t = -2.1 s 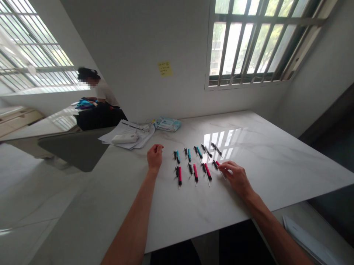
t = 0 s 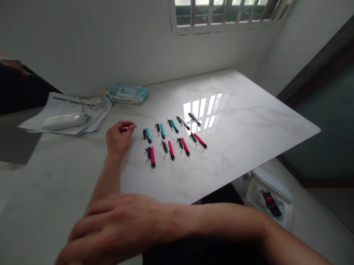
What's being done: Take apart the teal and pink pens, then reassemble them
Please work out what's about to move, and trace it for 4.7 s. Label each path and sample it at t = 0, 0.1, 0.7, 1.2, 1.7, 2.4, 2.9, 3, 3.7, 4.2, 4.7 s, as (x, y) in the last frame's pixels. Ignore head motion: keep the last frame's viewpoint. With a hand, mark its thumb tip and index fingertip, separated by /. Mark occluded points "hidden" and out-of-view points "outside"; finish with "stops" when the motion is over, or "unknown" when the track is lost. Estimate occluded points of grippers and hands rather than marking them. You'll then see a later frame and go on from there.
black pen grip section: (144, 134) (144, 134) (144, 134) (144, 134) (141, 137) (123, 133) (146, 130) stops
left hand: (134, 126)/(134, 124) (133, 124)/(132, 122) (145, 127)/(141, 124) (140, 132)/(138, 127) (140, 143)/(141, 131) (124, 128)/(125, 123) (151, 130)/(149, 130) (152, 131)/(150, 130) stops
right hand: (85, 243)/(67, 255) (90, 235)/(74, 248) (150, 138)/(147, 126) (158, 127)/(152, 126) (158, 131)/(152, 130) (158, 126)/(159, 125) (154, 128)/(156, 123) (154, 129)/(155, 124) (154, 130)/(154, 130) stops

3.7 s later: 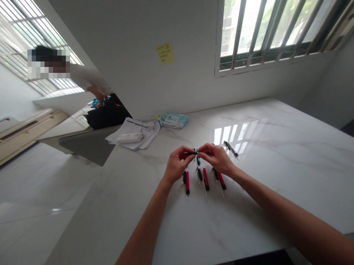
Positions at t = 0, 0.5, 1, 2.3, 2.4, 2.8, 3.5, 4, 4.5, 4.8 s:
teal pen barrel: hidden hidden hidden (185, 159) (184, 157) (176, 157) (170, 151) (177, 154) (178, 155) (175, 154)
black pen grip section: (191, 153) (191, 153) (191, 154) (167, 144) (168, 145) (172, 147) (165, 145) (175, 147) (178, 150) (173, 147)
left hand: (197, 156)/(195, 153) (197, 156)/(195, 153) (198, 156)/(195, 154) (173, 148)/(172, 146) (174, 148)/(173, 148) (176, 152)/(176, 151) (171, 149)/(169, 147) (180, 152)/(178, 150) (182, 154)/(181, 151) (177, 151)/(176, 148)
right hand: (199, 154)/(198, 154) (199, 156)/(198, 154) (199, 154)/(199, 155) (186, 168)/(178, 148) (184, 166)/(177, 145) (178, 167)/(167, 149) (180, 162)/(179, 161) (183, 145)/(181, 144) (181, 149)/(180, 148) (184, 151)/(181, 152)

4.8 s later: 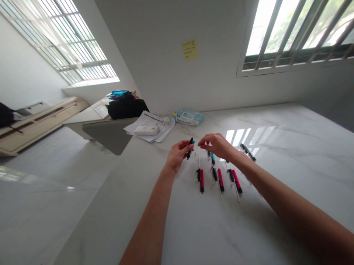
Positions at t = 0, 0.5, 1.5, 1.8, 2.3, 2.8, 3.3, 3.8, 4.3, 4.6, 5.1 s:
black pen grip section: (191, 141) (188, 140) (197, 141) (197, 142) (182, 136) (186, 137) (192, 140) (196, 142) stops
thin white ink refill: (199, 158) (197, 163) (209, 123) (203, 130) (181, 128) (189, 129) (198, 134) (204, 133) stops
left hand: (195, 146)/(193, 143) (193, 144)/(190, 142) (201, 146)/(200, 143) (201, 147)/(200, 143) (188, 140)/(187, 138) (191, 141)/(189, 139) (197, 145)/(194, 143) (200, 147)/(198, 145) stops
right hand: (201, 147)/(197, 147) (199, 161)/(198, 164) (202, 129)/(200, 131) (198, 136)/(197, 138) (200, 145)/(195, 145) (198, 155)/(196, 157) (206, 131)/(205, 130) (207, 126)/(207, 125) (206, 128)/(205, 127) (206, 127)/(206, 127) (202, 139)/(200, 133)

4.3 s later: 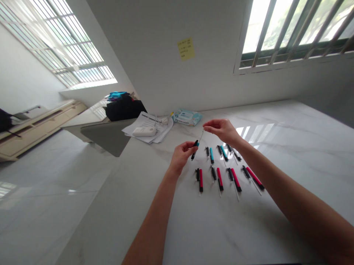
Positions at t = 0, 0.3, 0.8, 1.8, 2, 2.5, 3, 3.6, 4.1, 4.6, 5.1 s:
teal pen barrel: (195, 149) (195, 150) (195, 149) (188, 147) (188, 147) (188, 148) (194, 149) (206, 152) (207, 149) stops
black pen grip section: (196, 143) (196, 143) (195, 142) (208, 131) (208, 134) (208, 136) (203, 144) (216, 150) stops
left hand: (200, 148)/(198, 146) (200, 148)/(197, 146) (199, 148)/(198, 145) (191, 147)/(192, 144) (191, 147)/(192, 144) (192, 147)/(192, 145) (199, 149)/(199, 146) (214, 153)/(211, 149) (213, 152)/(209, 146) (213, 153)/(211, 146) (215, 152)/(213, 146)
right hand: (203, 128)/(203, 127) (203, 127)/(203, 126) (199, 139)/(198, 133) (210, 133)/(203, 132) (210, 135)/(204, 134) (209, 137)/(205, 137) (207, 145)/(203, 143) (219, 151)/(218, 149) (218, 146)/(219, 153) (220, 146)/(220, 151) (219, 146)/(220, 150)

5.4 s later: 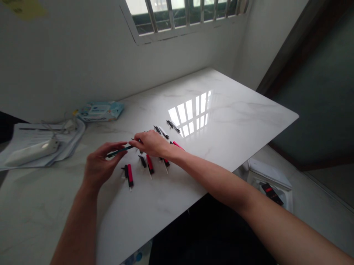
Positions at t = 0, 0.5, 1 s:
left hand: (128, 152)/(126, 144) (126, 153)/(126, 145) (122, 156)/(126, 148)

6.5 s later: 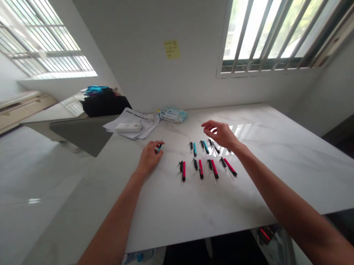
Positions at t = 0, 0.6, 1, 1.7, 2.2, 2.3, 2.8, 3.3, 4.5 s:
teal pen barrel: (158, 149) (151, 150) (149, 150) (151, 150) (149, 152) (149, 153) (147, 156) stops
black pen grip section: (160, 145) (155, 146) (153, 146) stops
black pen grip section: (191, 146) (191, 146) (190, 147) (190, 146) (189, 146) (185, 145) (174, 150) stops
left hand: (161, 152)/(164, 144) (154, 151)/(156, 150) (150, 152)/(153, 150) (152, 153)/(154, 148) (160, 148)/(162, 144) (170, 149)/(169, 143) (172, 152)/(173, 149) stops
right hand: (205, 132)/(201, 129) (193, 146)/(188, 139) (190, 149)/(186, 140) (190, 149)/(186, 143) (189, 144)/(186, 141) (185, 143)/(183, 140) (187, 141)/(185, 139) (178, 142)/(177, 138) (175, 146)/(176, 142)

